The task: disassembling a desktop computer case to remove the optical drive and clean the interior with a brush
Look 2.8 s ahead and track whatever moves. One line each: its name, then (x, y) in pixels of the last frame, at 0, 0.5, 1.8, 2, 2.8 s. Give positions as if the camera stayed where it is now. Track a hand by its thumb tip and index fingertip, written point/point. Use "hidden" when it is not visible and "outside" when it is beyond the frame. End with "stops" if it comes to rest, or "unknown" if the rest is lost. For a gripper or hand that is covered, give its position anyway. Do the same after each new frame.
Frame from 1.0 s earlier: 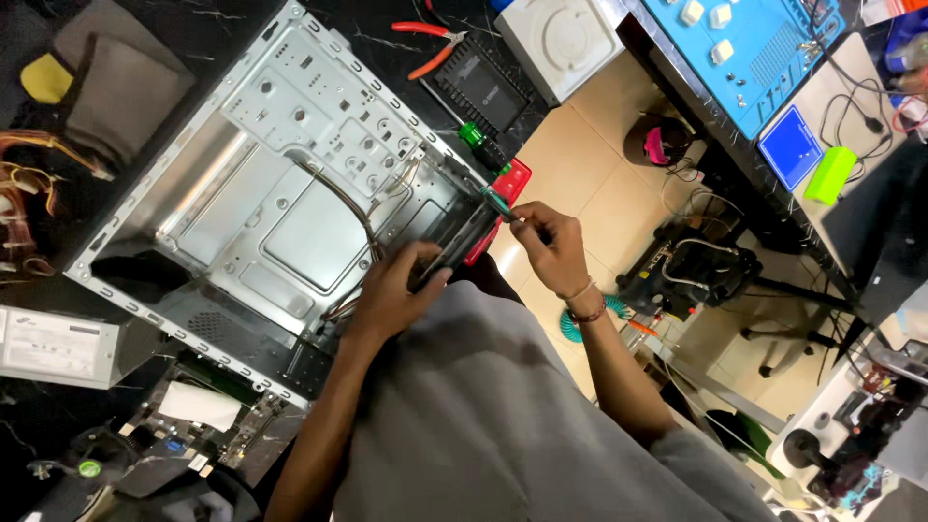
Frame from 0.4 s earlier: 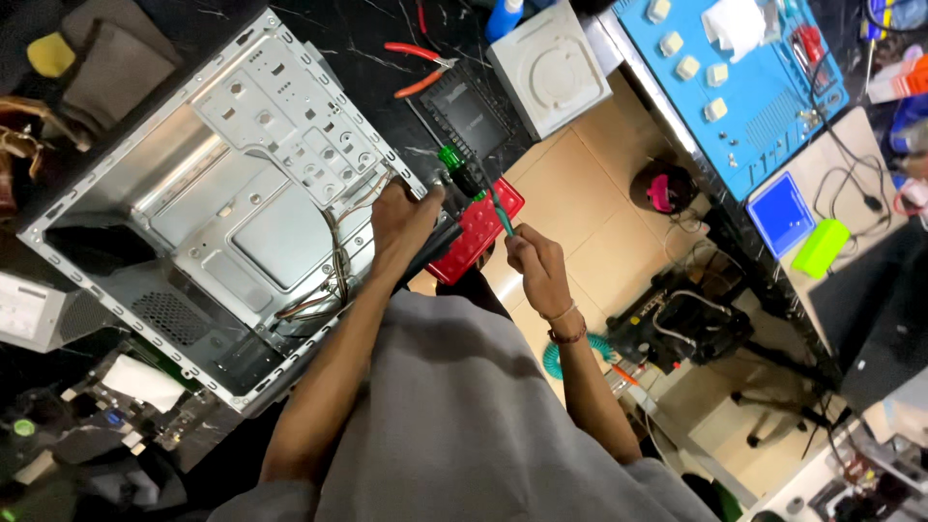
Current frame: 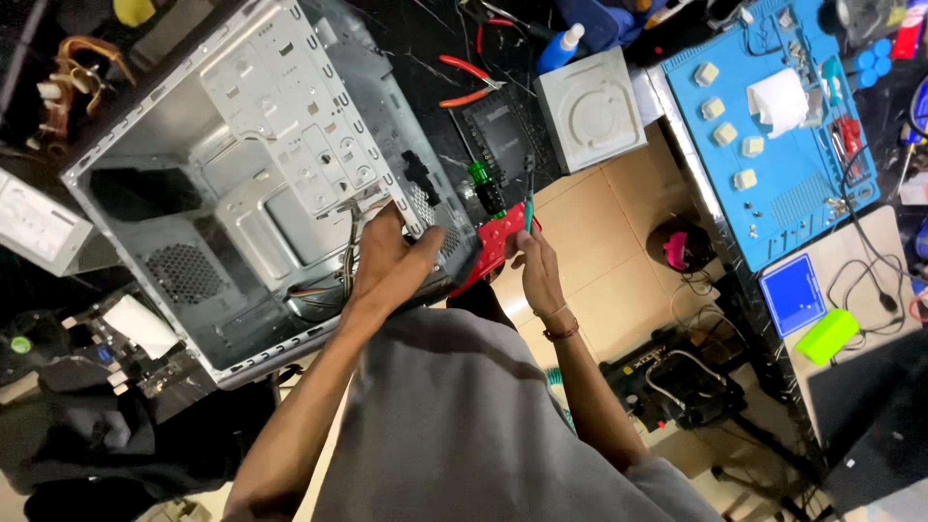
open metal computer case: (268, 191) (315, 197) (191, 252) stops
green-handled brush: (529, 206) (550, 189) (265, 341) (259, 341) (369, 363)
left hand: (422, 231)/(419, 231) (315, 321)/(301, 343) (74, 365)/(229, 335) (64, 368)/(242, 306) (66, 363)/(217, 291)
right hand: (522, 231)/(506, 247) (484, 248)/(506, 252) (312, 314)/(288, 312) (309, 314)/(272, 309) (413, 348)/(377, 334)

